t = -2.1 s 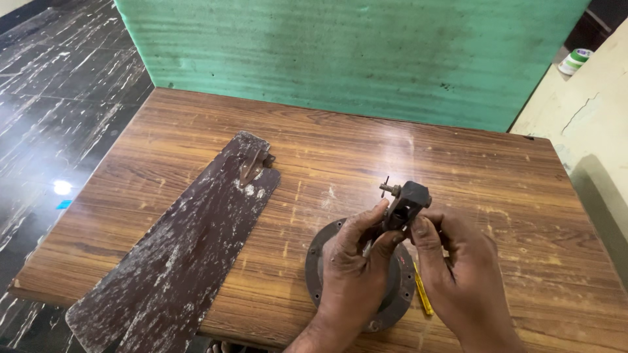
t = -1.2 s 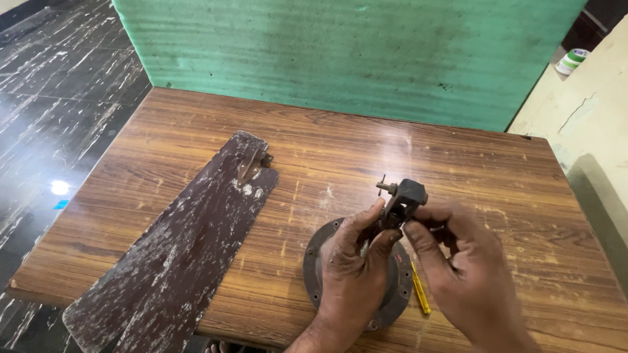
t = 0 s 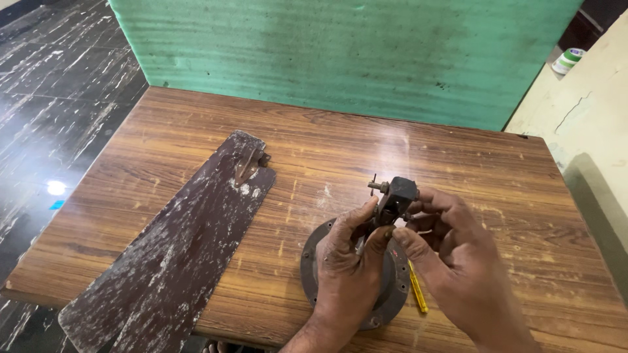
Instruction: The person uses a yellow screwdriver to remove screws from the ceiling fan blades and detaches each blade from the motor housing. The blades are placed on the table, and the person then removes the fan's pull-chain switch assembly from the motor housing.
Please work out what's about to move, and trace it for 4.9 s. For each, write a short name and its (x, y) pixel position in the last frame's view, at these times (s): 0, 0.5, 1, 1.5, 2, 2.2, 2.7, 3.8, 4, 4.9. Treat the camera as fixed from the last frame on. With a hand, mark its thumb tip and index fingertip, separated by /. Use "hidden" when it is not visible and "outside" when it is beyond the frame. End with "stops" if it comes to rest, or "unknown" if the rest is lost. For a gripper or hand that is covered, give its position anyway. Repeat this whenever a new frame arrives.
small dark nut: hidden hidden hidden hidden (408, 217) (410, 216) (411, 218) (413, 216) (416, 215) (424, 217)
long metal bolt: hidden hidden hidden hidden hidden (404, 214) hidden hidden hidden (417, 217)
left hand: (386, 233)/(376, 202) (392, 234)/(382, 204) (389, 232)/(377, 201) (392, 233)/(380, 204) (393, 234)/(381, 204) (389, 234)/(377, 203) (395, 234)/(384, 205) (395, 233)/(382, 205) (396, 234)/(382, 205) (401, 237)/(385, 208)
right hand: (406, 234)/(409, 214) (415, 227)/(407, 218) (409, 231)/(408, 210) (419, 219)/(406, 217) (411, 231)/(412, 214) (410, 232)/(417, 205) (415, 230)/(414, 216) (416, 227)/(417, 216) (413, 230)/(419, 217) (422, 230)/(426, 216)

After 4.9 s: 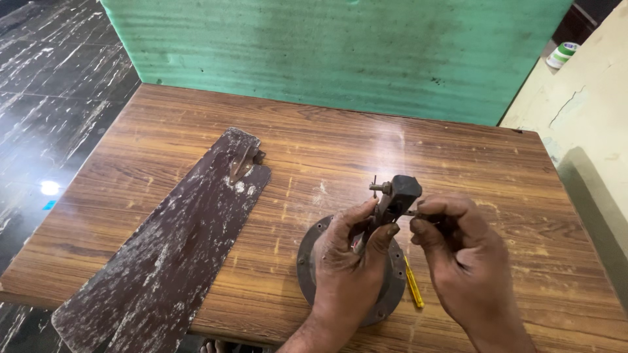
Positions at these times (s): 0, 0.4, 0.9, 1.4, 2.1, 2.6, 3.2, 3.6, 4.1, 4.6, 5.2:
black metal fan shackle bracket: (400, 196) (395, 196) (400, 201) (419, 216) (420, 222) (420, 226) (425, 232) (430, 231) (424, 225) (420, 229) (443, 214)
small dark nut: (417, 213) (443, 224) (478, 241) (517, 258) stops
long metal bolt: (409, 213) (405, 213) (410, 215) (402, 224) (389, 239) (390, 242) (387, 250) (395, 251) (385, 233) (376, 234) (377, 237)
left hand: (393, 233)/(377, 204) (389, 232)/(375, 207) (393, 234)/(376, 210) (411, 244)/(393, 220) (411, 251)/(393, 224) (402, 249)/(388, 228) (407, 248)/(394, 231) (411, 253)/(401, 235) (394, 236)/(391, 218) (377, 234)/(378, 227) (376, 233)/(383, 228)
right hand: (415, 225)/(418, 211) (486, 231)/(491, 229) (509, 247)/(517, 241) (434, 219)/(421, 221) (429, 228)/(418, 227) (425, 234)/(419, 231) (430, 236)/(418, 233) (429, 242)/(426, 217) (422, 236)/(421, 211) (417, 244)/(428, 223) (441, 229)/(442, 214)

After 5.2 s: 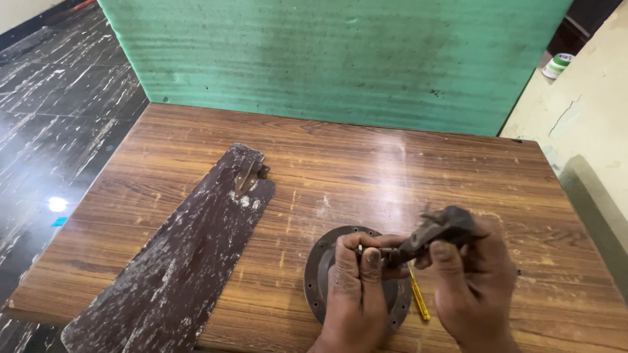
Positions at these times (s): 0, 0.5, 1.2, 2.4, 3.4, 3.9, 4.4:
black metal fan shackle bracket: (443, 229) (471, 214) (463, 212) (460, 212) (439, 220) (429, 222) (429, 225)
long metal bolt: (378, 252) (386, 252) (393, 256) (419, 271) (416, 268) stops
left hand: (377, 249)/(384, 244) (379, 250)/(388, 248) (390, 255)/(392, 248) (414, 267)/(411, 261) (411, 264)/(406, 252) (408, 264)/(407, 264) (409, 262)/(403, 256)
right hand: (441, 244)/(441, 229) (465, 230)/(465, 214) (457, 230)/(458, 212) (453, 228)/(453, 214) (437, 232)/(437, 212) (429, 239)/(431, 216) (426, 241)/(425, 223)

